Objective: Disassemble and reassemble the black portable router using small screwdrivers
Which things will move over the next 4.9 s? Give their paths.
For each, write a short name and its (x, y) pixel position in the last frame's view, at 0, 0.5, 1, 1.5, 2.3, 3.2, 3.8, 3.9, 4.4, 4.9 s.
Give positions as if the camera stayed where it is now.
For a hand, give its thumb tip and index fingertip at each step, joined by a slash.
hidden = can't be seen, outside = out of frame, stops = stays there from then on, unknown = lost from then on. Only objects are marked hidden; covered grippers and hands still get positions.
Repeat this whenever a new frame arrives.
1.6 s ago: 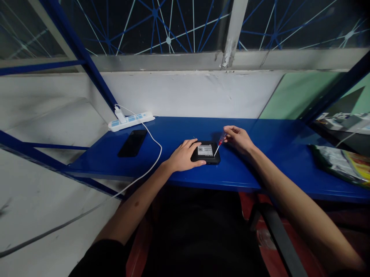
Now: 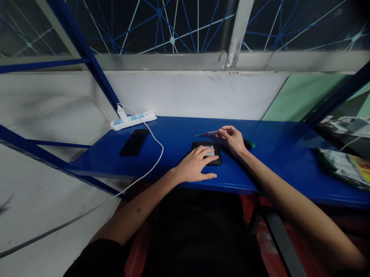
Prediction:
small red and clear screwdriver: (212, 133) (212, 136) (211, 143) (213, 142) (224, 141) stops
left hand: (216, 176)/(219, 158) (196, 151)/(195, 145) (202, 165)/(197, 146) stops
right hand: (220, 130)/(223, 129) (224, 129)/(225, 129) (221, 132)/(221, 133) (222, 131)/(223, 131) (228, 127)/(227, 128) stops

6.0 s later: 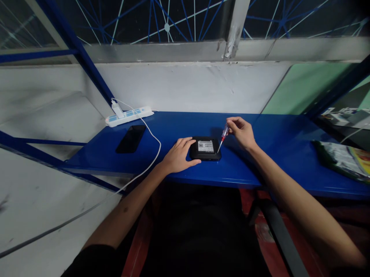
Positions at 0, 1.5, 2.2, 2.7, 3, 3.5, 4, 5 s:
small red and clear screwdriver: (224, 136) (222, 127) (223, 127) (223, 127) (222, 128) (222, 128) (224, 128) (222, 134)
left hand: (200, 161)/(197, 141) (199, 160)/(198, 138) (201, 163)/(201, 133) (202, 162)/(200, 134) (202, 162)/(200, 135) (201, 162)/(201, 135) (201, 162)/(201, 135) (202, 156)/(196, 132)
right hand: (227, 121)/(227, 121) (230, 115)/(226, 111) (232, 118)/(230, 107) (230, 119)/(230, 107) (228, 119)/(228, 111) (230, 118)/(229, 108) (226, 120)/(231, 109) (224, 122)/(226, 115)

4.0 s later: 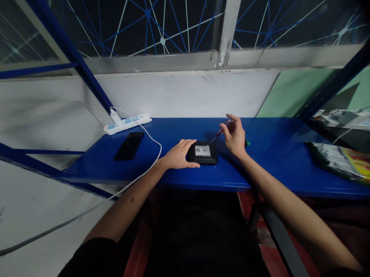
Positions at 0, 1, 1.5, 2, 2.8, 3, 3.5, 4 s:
right hand: (221, 125)/(226, 115) (219, 127)/(221, 120) (223, 128)/(223, 118) (221, 128)/(221, 120) stops

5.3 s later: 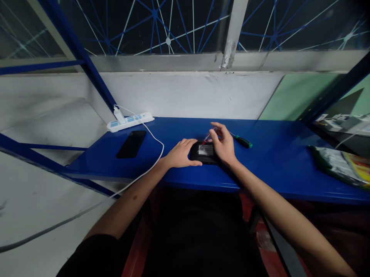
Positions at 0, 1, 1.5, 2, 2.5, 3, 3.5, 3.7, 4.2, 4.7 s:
small red and clear screwdriver: (207, 138) (207, 138) (206, 139) (207, 138) (211, 136) (224, 131) stops
right hand: (211, 131)/(210, 123) (215, 131)/(211, 121) (212, 131)/(210, 123) (213, 131)/(211, 121) (214, 129)/(219, 120) (229, 122)/(235, 115) (225, 123)/(231, 116) (225, 123)/(229, 118) (230, 121)/(231, 118) (233, 120)/(233, 118)

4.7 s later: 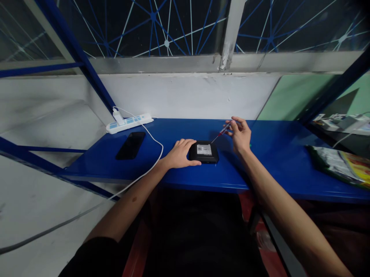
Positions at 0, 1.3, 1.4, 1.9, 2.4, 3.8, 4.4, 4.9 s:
small red and clear screwdriver: (223, 131) (222, 131) (222, 131) (223, 132) (221, 136) stops
right hand: (232, 120)/(231, 119) (229, 121)/(230, 119) (229, 121)/(230, 120) (232, 121)/(231, 120) (224, 125)/(226, 119) (224, 123)/(222, 122) stops

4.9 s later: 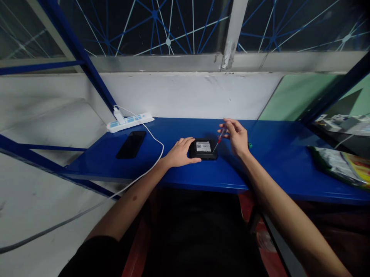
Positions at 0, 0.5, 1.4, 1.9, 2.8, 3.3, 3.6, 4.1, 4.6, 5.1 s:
small red and clear screwdriver: (220, 137) (220, 136) (211, 139) (208, 138) stops
right hand: (227, 121)/(223, 121) (227, 122)/(223, 121) (217, 126)/(221, 123) (212, 131)/(217, 126) (212, 131)/(215, 129) (214, 130)/(215, 128) (215, 129)/(214, 126) (215, 129)/(214, 125) (215, 129)/(213, 125) (211, 132)/(212, 125)

